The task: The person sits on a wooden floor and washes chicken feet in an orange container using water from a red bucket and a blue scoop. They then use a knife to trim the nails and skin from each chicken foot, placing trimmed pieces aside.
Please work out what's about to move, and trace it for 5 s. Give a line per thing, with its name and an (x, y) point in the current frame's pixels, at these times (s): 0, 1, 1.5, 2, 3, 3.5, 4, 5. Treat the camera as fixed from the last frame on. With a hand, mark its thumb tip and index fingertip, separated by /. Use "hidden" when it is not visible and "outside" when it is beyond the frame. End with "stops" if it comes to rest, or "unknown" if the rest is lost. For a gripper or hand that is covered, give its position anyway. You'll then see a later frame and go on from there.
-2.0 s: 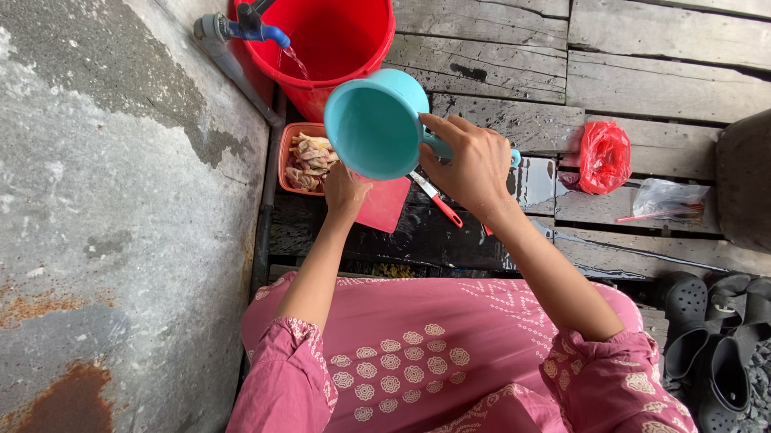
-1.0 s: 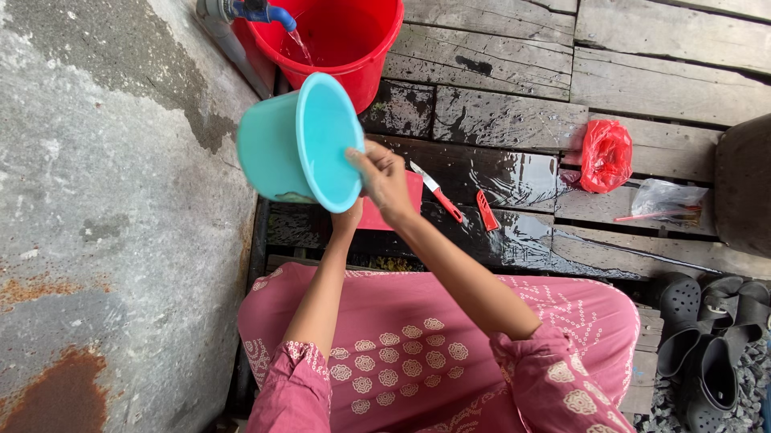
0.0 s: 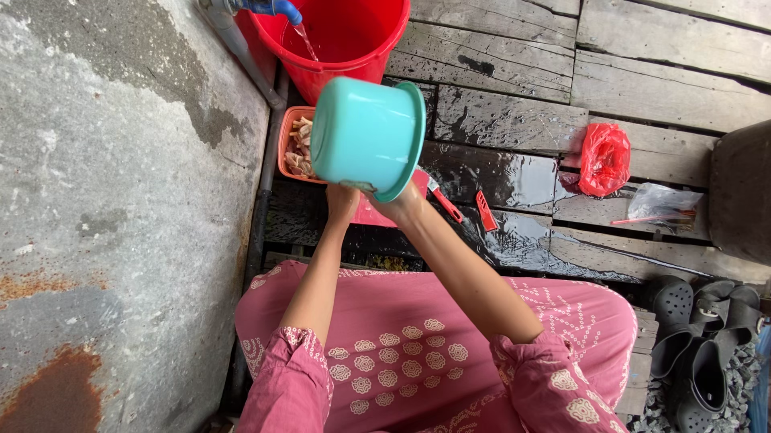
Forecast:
turquoise water scoop: (367, 137) (340, 13) outside (363, 54) (317, 129) (449, 87) (477, 168) (475, 179)
pink-red cutting board: (378, 209) (369, 172) (379, 183) (398, 175) (408, 181) (372, 177) (400, 96) (421, 59)
left hand: (353, 170)/(354, 178) (357, 159)/(352, 168) (363, 165)/(359, 173) (359, 156)/(359, 160) (373, 172)/(364, 168) (358, 156)/(349, 162) (392, 88)/(394, 78) (401, 87)/(409, 53)
right hand: (370, 158)/(360, 153) (357, 30)/(354, 32) (389, 2)/outside (409, 77)/(405, 92) (345, 148)/(339, 145) (434, 118)/(415, 115) (467, 183)/(458, 180) (468, 191)/(459, 190)

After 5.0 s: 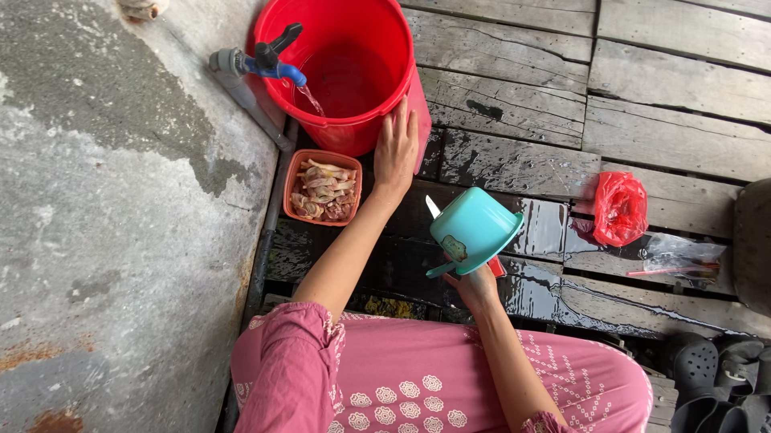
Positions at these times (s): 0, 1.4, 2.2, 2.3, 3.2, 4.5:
turquoise water scoop: (475, 231) (374, 35) (338, 54) (339, 43) (410, 187) (388, 184)
orange container of chicken parts: (323, 188) (327, 191) (386, 220) stops
left hand: (400, 140)/(408, 109) (321, 219)/(302, 227) (363, 245)/(345, 229) (363, 240)/(339, 231) (398, 199)/(393, 195) (411, 202)/(406, 183)
right hand: (466, 245)/(459, 241) (416, 66)/(427, 21) (368, 69)/(372, 43) (377, 66)/(380, 32) (457, 222)/(458, 176) (444, 230)/(432, 196)

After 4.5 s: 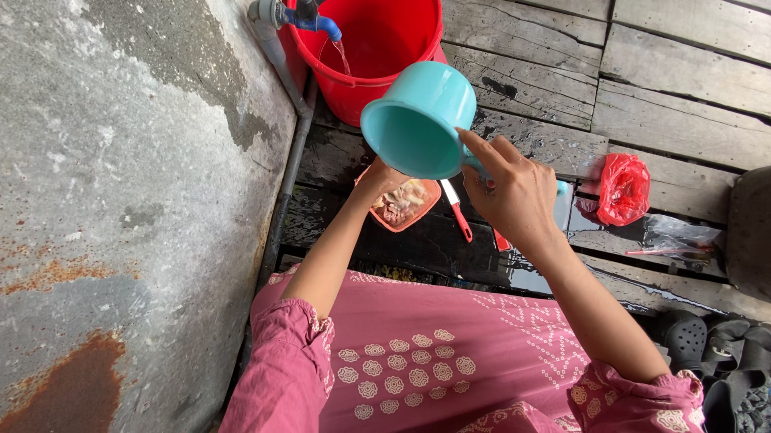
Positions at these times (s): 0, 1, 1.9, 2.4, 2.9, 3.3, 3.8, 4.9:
turquoise water scoop: (419, 121) (515, 149) (507, 184) stops
pale chicken skin: hidden hidden (387, 193) (387, 189) (392, 190) (391, 200) (348, 215) (350, 217)
left hand: (423, 169)/(420, 151) (397, 187)/(391, 163) (394, 195)/(393, 191) (390, 195)/(386, 189) (392, 198)/(392, 195) (378, 197)/(378, 193) (340, 215)/(340, 216) (340, 213)/(334, 216)
right hand: (468, 167)/(460, 133) (524, 192)/(544, 170) (483, 203)/(488, 190) (403, 192)/(405, 188) (408, 195)/(405, 186) (417, 185)/(418, 180) (371, 198)/(365, 181) (392, 197)/(386, 186)

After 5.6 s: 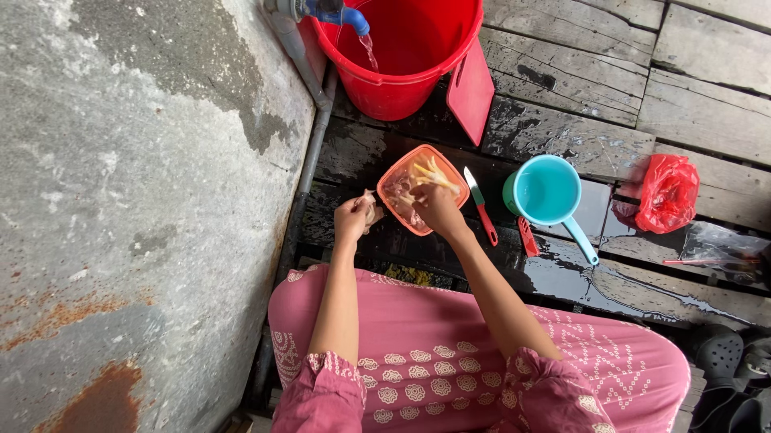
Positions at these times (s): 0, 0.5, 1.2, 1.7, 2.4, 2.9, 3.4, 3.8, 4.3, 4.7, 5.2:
red-handled knife: (481, 206) (481, 206) (481, 206) (481, 206) (490, 205) (452, 232) (462, 235) (457, 231) (454, 230) (489, 224) (493, 227)
large dark chicken giblet: hidden (418, 213) (421, 212) (430, 214) (427, 208) (426, 221) (432, 226) (432, 233) (431, 233) (430, 226) (444, 231)
left hand: (367, 198)/(370, 198) (358, 206)/(351, 194) (414, 206)/(416, 196) (428, 213)/(433, 202) (434, 215)/(429, 193) (438, 227)/(432, 206) (441, 230)/(436, 210) (440, 235)/(445, 225) (439, 237)/(441, 234) (435, 234)/(442, 216) (443, 236)/(449, 214)
right hand: (409, 205)/(408, 193) (417, 205)/(413, 196) (429, 196)/(423, 206) (458, 202)/(455, 195) (484, 218)/(488, 208) (449, 235)/(446, 214) (458, 233)/(450, 219) (454, 235)/(448, 219) (450, 229)/(448, 215) (485, 220)/(480, 218) (478, 232)/(484, 225)

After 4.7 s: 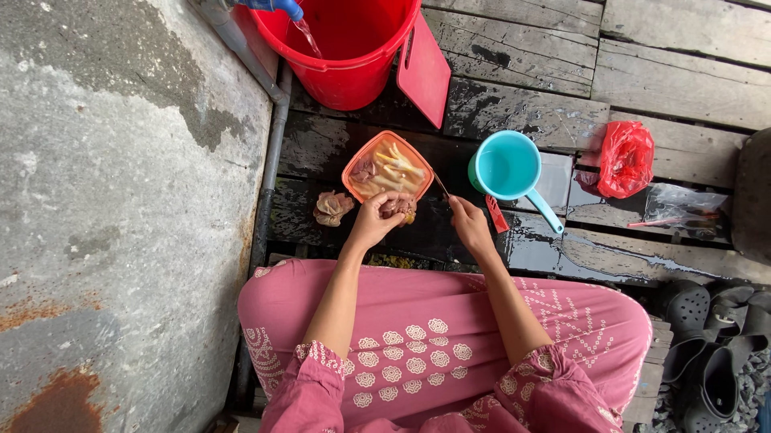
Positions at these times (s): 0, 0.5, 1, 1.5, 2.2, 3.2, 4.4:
red-handled knife: (449, 198) (456, 202) (459, 212) stops
large dark chicken giblet: (399, 209) (413, 212) (431, 214) stops
small dark chicken giblet: (363, 171) (363, 171) (363, 171) (363, 171) (366, 172) (432, 227) (431, 225)
left hand: (404, 216)/(409, 198) (412, 217)/(416, 195) (426, 219)/(431, 196) (414, 218)/(416, 192) (371, 174)/(365, 166) (436, 228)/(431, 219) (377, 164)/(377, 161)
right hand: (452, 198)/(448, 197) (447, 211)/(453, 203) (439, 213)/(442, 217) (431, 217)/(434, 211) (451, 226)/(456, 217) (451, 224)/(453, 216) (446, 221)/(450, 213)

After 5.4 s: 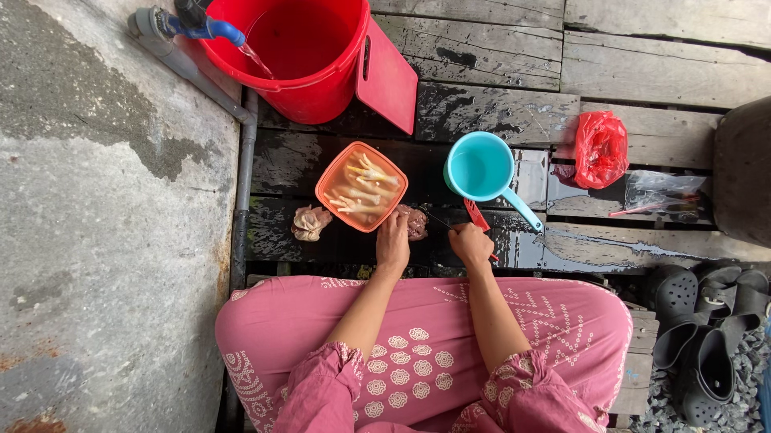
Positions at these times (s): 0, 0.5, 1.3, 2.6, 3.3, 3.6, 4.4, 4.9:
red-handled knife: (449, 226) (451, 222) (447, 220) (446, 220) (394, 211) (395, 211) (396, 219) (401, 216)
left hand: (401, 231)/(404, 213) (364, 212)/(356, 189) (363, 209)/(368, 203) (376, 211)/(387, 196) (377, 211)/(375, 189) (379, 215)/(378, 203) (377, 221)/(378, 207) (381, 224)/(384, 212)
right hand: (451, 232)/(454, 229) (455, 226)/(456, 221) (451, 228)/(451, 222) (449, 229)/(448, 221) (389, 216)/(380, 195) (399, 212)/(383, 207) (400, 221)/(385, 209) (410, 224)/(400, 218)

